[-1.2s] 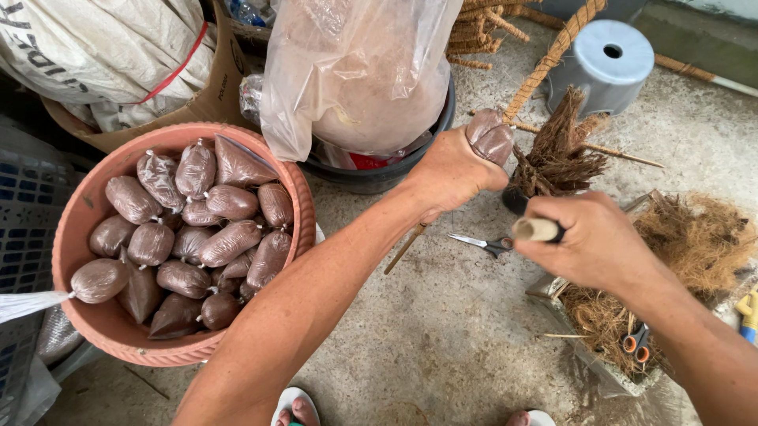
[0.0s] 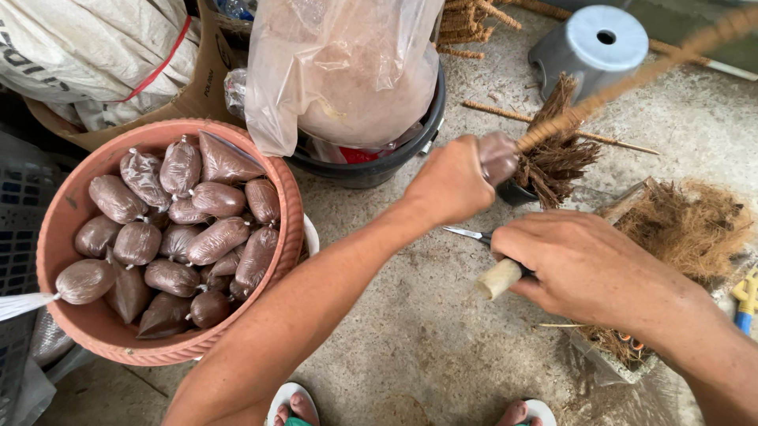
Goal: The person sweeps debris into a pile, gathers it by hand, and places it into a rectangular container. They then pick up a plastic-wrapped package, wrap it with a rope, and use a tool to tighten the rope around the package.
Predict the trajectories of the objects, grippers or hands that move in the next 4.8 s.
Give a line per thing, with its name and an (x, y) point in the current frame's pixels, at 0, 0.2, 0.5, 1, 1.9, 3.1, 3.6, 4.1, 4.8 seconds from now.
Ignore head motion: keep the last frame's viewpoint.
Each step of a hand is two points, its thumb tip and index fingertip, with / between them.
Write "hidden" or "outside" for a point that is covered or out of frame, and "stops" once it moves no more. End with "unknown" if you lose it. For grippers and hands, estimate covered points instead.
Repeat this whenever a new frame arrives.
coir-wrapped stick with brown plastic packets: (497, 157) (521, 221) (519, 256) (515, 256) (481, 134) (504, 259) (531, 227) (491, 140) (520, 206)
spool of black thread: (512, 271) (535, 255) (560, 227) (582, 200) (559, 222) (543, 229) (568, 188) (571, 212) (515, 254)
left hand: (500, 177)/(494, 165) (501, 222)/(501, 208) (491, 239)/(507, 220) (479, 258)/(509, 219) (494, 181)/(489, 168) (482, 242)/(512, 211) (499, 270)/(531, 199) (495, 194)/(497, 171) (495, 199)/(490, 189)
right hand: (505, 282)/(516, 266) (523, 263)/(518, 249) (525, 246)/(529, 227) (545, 218)/(561, 225) (523, 225)/(546, 242) (510, 250)/(508, 233) (550, 213)/(545, 194) (522, 216)/(536, 229) (509, 254)/(517, 253)

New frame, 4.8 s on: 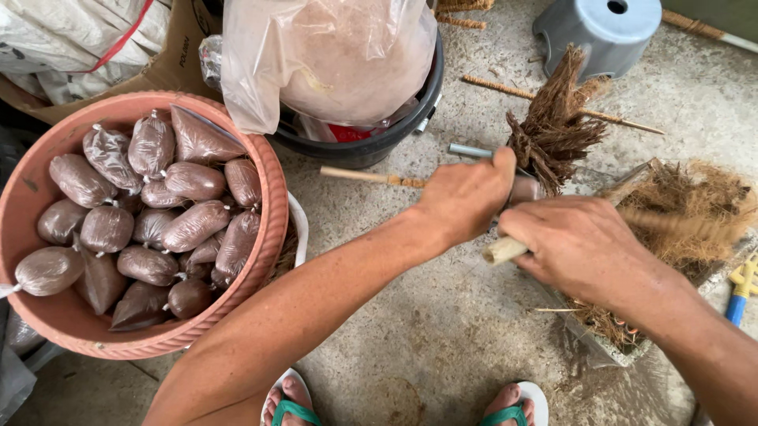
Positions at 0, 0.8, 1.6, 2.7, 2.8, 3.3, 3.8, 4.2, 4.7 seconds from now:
coir-wrapped stick with brown plastic packets: (523, 194) (528, 223) (491, 134) (520, 242) (526, 223) (492, 125) (501, 117) (523, 112) (620, 174)
spool of black thread: (516, 245) (576, 178) (525, 229) (568, 189) (569, 178) (572, 177) (540, 195) (614, 149) (586, 115)
left hand: (496, 186)/(491, 176) (498, 256)/(531, 198) (485, 181)/(479, 150) (482, 252)/(507, 213) (497, 260)/(526, 202) (501, 187)/(510, 127) (510, 166)/(501, 118) (526, 143)/(516, 117) (588, 188)/(602, 166)
right hand: (509, 245)/(518, 244) (543, 190)/(548, 195) (501, 239)/(510, 241) (531, 208)/(544, 210) (535, 189)/(541, 196) (531, 173)/(535, 192) (501, 199)/(519, 215) (578, 150)/(592, 157) (551, 111)/(562, 115)

